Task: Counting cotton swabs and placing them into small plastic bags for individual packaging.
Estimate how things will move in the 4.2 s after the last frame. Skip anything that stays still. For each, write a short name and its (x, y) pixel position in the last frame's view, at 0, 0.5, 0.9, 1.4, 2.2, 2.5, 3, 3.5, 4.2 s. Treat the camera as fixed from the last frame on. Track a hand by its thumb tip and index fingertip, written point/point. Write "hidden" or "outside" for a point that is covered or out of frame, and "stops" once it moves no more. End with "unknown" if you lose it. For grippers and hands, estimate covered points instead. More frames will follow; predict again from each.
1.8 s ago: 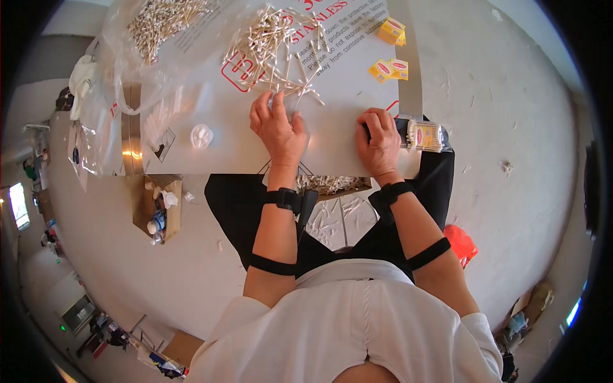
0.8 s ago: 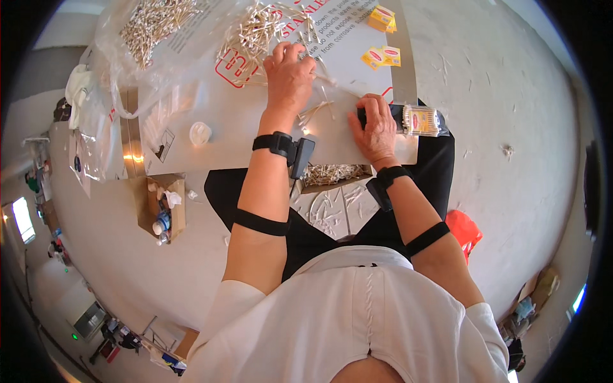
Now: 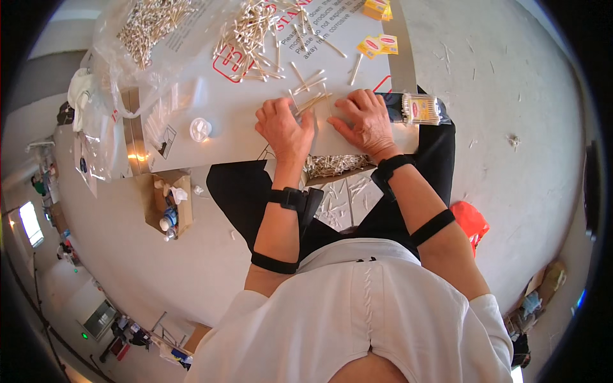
counted bunch of cotton swabs: (308, 94) (320, 90) (318, 87) (315, 104) (324, 104) (324, 106) (315, 102) (328, 103) (334, 105)
single cotton swab: (331, 46) (331, 46) (331, 46) (331, 46) (318, 36) hidden hidden hidden hidden
left hand: (308, 113)/(290, 101) (302, 109)/(296, 93) (317, 102)/(306, 79) (307, 113)/(306, 107) (331, 115)/(315, 93) (331, 115)/(315, 91) (317, 117)/(284, 87) (327, 118)/(308, 86) (340, 126)/(317, 92)
right hand: (333, 120)/(340, 106) (362, 84)/(360, 69) (360, 85)/(360, 84) (323, 83)/(334, 77) (319, 42)/(324, 38) (306, 50)/(309, 50) (351, 92)/(351, 69) (350, 107)/(344, 90) (351, 89)/(350, 89)

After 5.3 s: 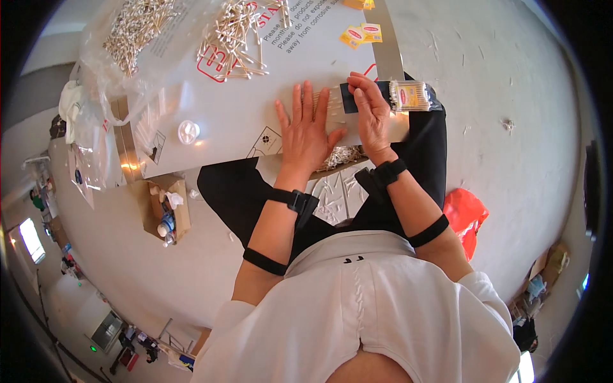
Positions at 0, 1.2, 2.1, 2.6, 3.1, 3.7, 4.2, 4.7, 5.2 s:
counted bunch of cotton swabs: (330, 103) (327, 96) (322, 104) (321, 104) (324, 103) (320, 102) stops
single cotton swab: hidden hidden hidden hidden hidden (287, 82) (295, 85) (312, 87) (310, 88)
left hand: (342, 130)/(324, 90) (327, 111)/(312, 81) (297, 96)/(295, 77) (261, 74)/(264, 68) (306, 79)/(310, 73) (289, 102)/(290, 84) (285, 84)/(289, 79) (294, 82)/(297, 76) (287, 81)/(291, 79)
right hand: (358, 89)/(350, 79) (366, 82)/(356, 71) (365, 86)/(358, 73) (360, 88)/(356, 76) (357, 87)/(356, 78) (352, 86)/(346, 76) (331, 98)/(325, 83) (331, 94)/(331, 85) (332, 89)/(333, 84)

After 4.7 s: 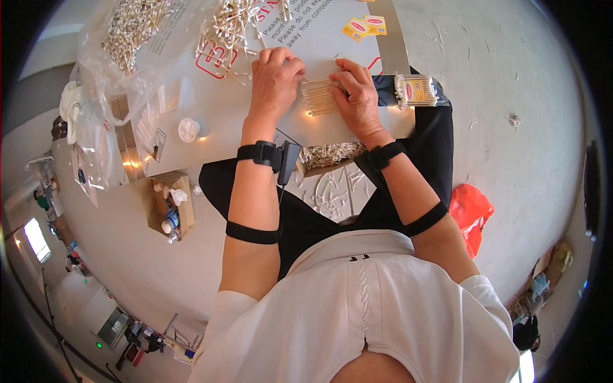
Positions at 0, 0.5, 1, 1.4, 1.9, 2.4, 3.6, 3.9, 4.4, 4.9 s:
counted bunch of cotton swabs: (320, 98) (319, 98) (321, 97) (321, 99) (322, 97) (331, 102) (342, 91) (342, 97) (333, 97) (331, 95)
left hand: (295, 76)/(298, 70) (288, 76)/(292, 73) (272, 112)/(272, 108) (272, 110)/(271, 105) (268, 83)/(267, 73) (319, 87)/(321, 81) (353, 117)/(330, 75) (349, 117)/(330, 79) (307, 83)/(296, 60) (326, 117)/(301, 81)
right hand: (334, 88)/(334, 78) (335, 83)/(336, 78) (339, 80)/(334, 71) (309, 75)/(304, 72) (328, 78)/(327, 76) (362, 75)/(356, 67) (382, 75)/(369, 61) (368, 76)/(357, 62) (356, 72)/(350, 56) (373, 89)/(370, 79)

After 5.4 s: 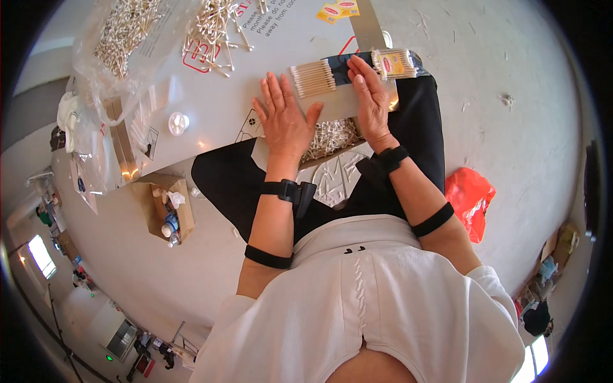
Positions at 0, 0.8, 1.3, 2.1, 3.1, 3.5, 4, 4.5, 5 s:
right hand: (356, 74)/(353, 59) (346, 58)/(340, 44) (328, 57)/(326, 41) (350, 96)/(348, 93) (344, 83)/(340, 80) (342, 85)/(339, 83) (342, 86)/(340, 80) (341, 85)/(337, 74) (338, 84)/(336, 75)

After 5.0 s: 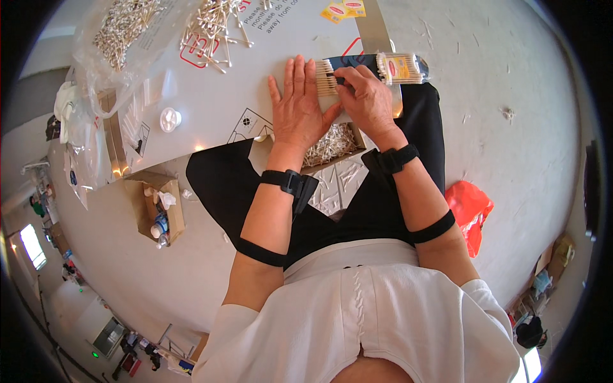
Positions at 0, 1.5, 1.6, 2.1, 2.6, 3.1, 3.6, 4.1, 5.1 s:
counted bunch of cotton swabs: (323, 79) (323, 79) (324, 79) (323, 79) (326, 81) (325, 79) (328, 78) (365, 71) (362, 71)
right hand: (339, 87)/(337, 77) (339, 90)/(328, 61) (339, 90)/(329, 63) (337, 87)/(330, 68) (320, 40)/(321, 34) (339, 90)/(330, 64) (375, 93)/(396, 50) (378, 94)/(394, 52) (411, 53)/(398, 44)

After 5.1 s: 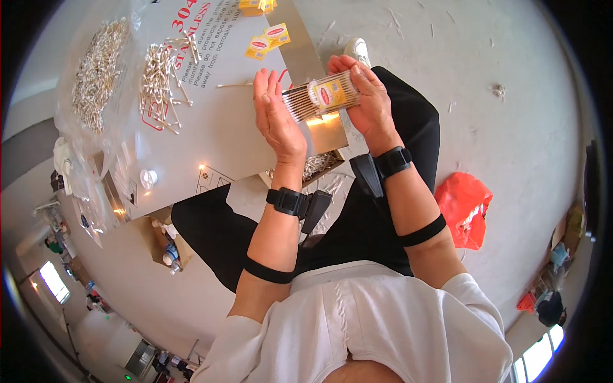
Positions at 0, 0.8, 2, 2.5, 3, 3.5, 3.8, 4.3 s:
small plastic bag of cotton swabs with yellow label: (334, 92) (339, 92) (350, 85) (351, 86) (366, 82) (355, 122) (315, 148) (277, 148)
counted bunch of cotton swabs: (302, 101) (322, 96) hidden hidden hidden hidden hidden hidden
left hand: (265, 94)/(259, 70) (302, 107)/(283, 76) (308, 111)/(292, 83) (295, 102)/(284, 73) (299, 97)/(284, 72) (329, 126)/(349, 108) (301, 163)/(305, 158) (260, 148)/(261, 145)
right hand: (355, 64)/(340, 57) (375, 73)/(355, 61) (346, 78)/(344, 62) (345, 79)/(345, 64) (373, 68)/(364, 59) (357, 93)/(341, 97) (308, 113)/(297, 119) (293, 149)/(285, 121)

